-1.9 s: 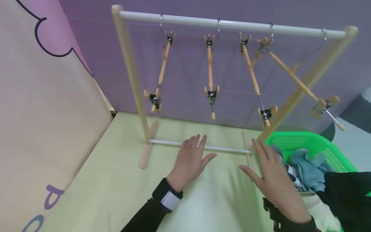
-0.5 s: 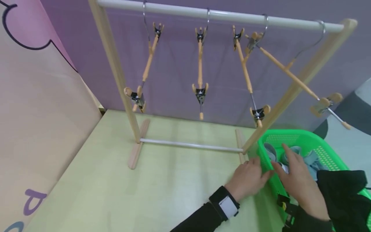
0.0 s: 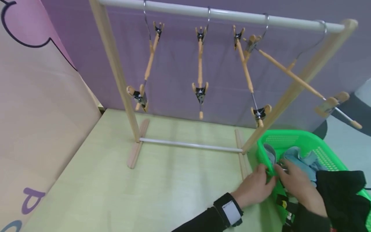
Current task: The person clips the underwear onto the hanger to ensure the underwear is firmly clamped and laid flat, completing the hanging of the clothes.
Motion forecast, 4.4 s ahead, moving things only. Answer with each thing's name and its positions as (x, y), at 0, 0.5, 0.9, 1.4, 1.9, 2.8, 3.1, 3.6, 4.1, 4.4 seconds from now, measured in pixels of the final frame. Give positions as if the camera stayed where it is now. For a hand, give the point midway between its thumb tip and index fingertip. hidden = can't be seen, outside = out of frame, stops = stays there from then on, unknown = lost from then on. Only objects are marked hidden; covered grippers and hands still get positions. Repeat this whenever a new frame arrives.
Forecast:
gray boxer briefs: (271, 155) (272, 157) (272, 158) (283, 162) (294, 165) (253, 169) (246, 170) (240, 172) (231, 178) (229, 178)
left hand: (273, 172) (276, 176) (277, 175) (277, 177) (278, 177) (269, 182) unknown
right hand: (277, 160) (275, 171) (276, 170) (288, 163) (311, 156) (264, 155) (248, 152) (234, 154) (218, 160) (216, 160)

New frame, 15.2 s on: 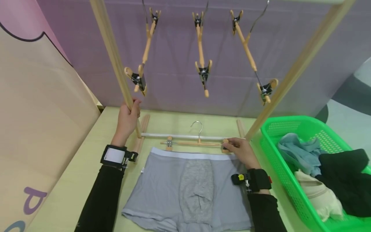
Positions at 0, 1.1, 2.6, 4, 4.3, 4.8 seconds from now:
left hand: (141, 102) (168, 139) (228, 137) stops
right hand: (225, 142) (228, 143) (236, 157) (229, 153) (229, 151) (231, 148)

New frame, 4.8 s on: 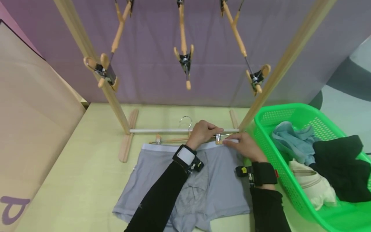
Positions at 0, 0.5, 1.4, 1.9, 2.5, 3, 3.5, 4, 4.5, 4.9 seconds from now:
wooden clip hanger: (185, 140) (188, 142) (191, 141) (191, 141) (190, 142) (196, 142) (193, 141) (196, 140) stops
left hand: (223, 130) (224, 132) (191, 122) (159, 142) (161, 146) (160, 145) (160, 143) (158, 150) (160, 146) (161, 143)
right hand: (224, 141) (225, 140) (225, 141) (226, 141) (227, 137) (164, 137) (160, 141) (161, 135) (160, 138) (163, 132)

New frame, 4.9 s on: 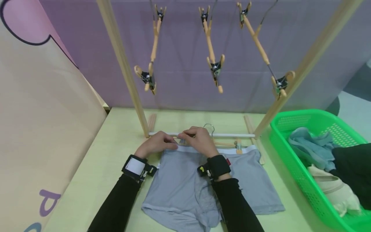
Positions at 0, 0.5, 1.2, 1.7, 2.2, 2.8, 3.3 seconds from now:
left hand: (178, 146) (179, 145) (177, 140) (175, 142) (173, 142) (155, 132) (145, 116)
right hand: (181, 136) (182, 133) (181, 132) (217, 130) (231, 148) (235, 146) (235, 143)

